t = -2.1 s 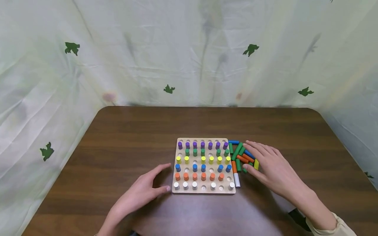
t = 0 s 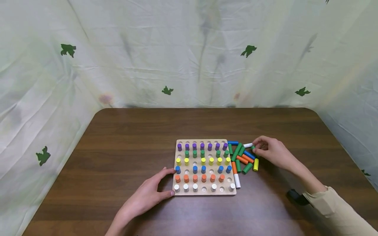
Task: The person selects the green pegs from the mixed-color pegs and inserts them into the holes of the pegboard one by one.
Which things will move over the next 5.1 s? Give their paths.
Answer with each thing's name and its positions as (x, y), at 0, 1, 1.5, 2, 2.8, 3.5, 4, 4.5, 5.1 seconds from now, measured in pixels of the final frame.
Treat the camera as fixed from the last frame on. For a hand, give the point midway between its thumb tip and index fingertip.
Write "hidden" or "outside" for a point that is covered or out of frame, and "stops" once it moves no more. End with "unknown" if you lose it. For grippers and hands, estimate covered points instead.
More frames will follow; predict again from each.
green peg: (254, 149) (236, 138) (227, 139) (224, 140) stops
yellow peg: (256, 165) (256, 165) (256, 165) (256, 165) (256, 165) (256, 165) (259, 166) (265, 169) (271, 172)
right hand: (248, 148) (229, 137) (221, 139) (218, 140) (230, 144) (232, 148) (230, 150) (230, 150) (229, 142)

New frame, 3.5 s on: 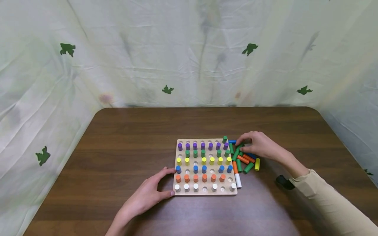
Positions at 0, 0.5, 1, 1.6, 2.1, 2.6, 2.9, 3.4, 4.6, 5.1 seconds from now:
green peg: (239, 147) (240, 147) (239, 147) (237, 141) (233, 137) (227, 132) (222, 133) (219, 138) stops
yellow peg: (258, 165) (261, 165) (268, 169) (273, 172) (269, 170) (265, 167) stops
right hand: (233, 148) (232, 149) (231, 149) (231, 142) (228, 137) (221, 132) (217, 133) (214, 138) (218, 136) (226, 141)

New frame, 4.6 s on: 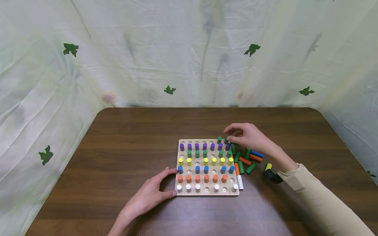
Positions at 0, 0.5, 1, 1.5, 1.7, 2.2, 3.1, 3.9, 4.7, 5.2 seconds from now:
green peg: (233, 149) (233, 149) (233, 149) (233, 149) (233, 149) (233, 149) (233, 149) (233, 147) (234, 145) (237, 137)
blue peg: (234, 141) (234, 141) (234, 141) (234, 141) (234, 141) (234, 141) (234, 141) (231, 140) (231, 134) (230, 133)
right hand: (220, 137) (228, 142) (228, 146) (227, 147) (227, 147) (226, 147) (228, 146) (227, 146) (228, 143) (230, 135)

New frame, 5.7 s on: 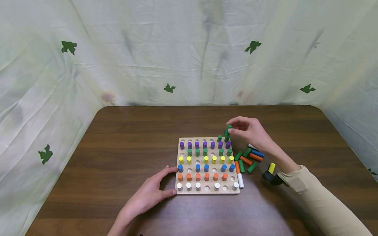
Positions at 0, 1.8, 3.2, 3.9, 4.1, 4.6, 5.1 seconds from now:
green peg: (228, 130) (212, 137) stops
green peg: (247, 152) (247, 152) (247, 152) (246, 151) (245, 150) (242, 147) (235, 141)
right hand: (223, 128) (207, 136) (240, 150) (237, 153) (237, 153) (234, 149) (228, 142)

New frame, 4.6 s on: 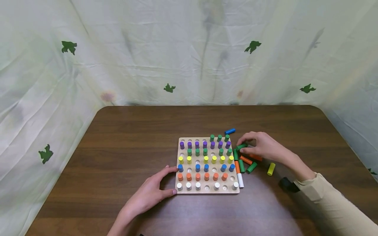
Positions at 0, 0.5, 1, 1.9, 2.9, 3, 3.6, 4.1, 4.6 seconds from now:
green peg: (242, 147) (235, 141) (223, 133) (208, 133) (205, 138) stops
right hand: (233, 149) (228, 143) (218, 134) (203, 133) (200, 139) (200, 139) (203, 135) (215, 135) (228, 140)

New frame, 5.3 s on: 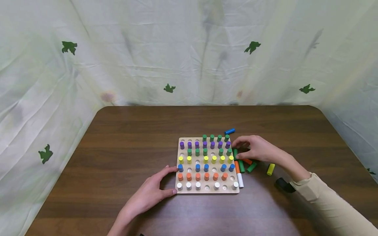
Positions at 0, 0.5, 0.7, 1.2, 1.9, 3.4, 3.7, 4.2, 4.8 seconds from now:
green peg: (236, 154) (235, 153) (235, 151) (236, 149) (238, 144) (219, 132) (214, 131) (207, 131) (200, 133)
right hand: (228, 152) (228, 152) (228, 150) (229, 149) (233, 146) (212, 131) (208, 130) (201, 128) (194, 132)

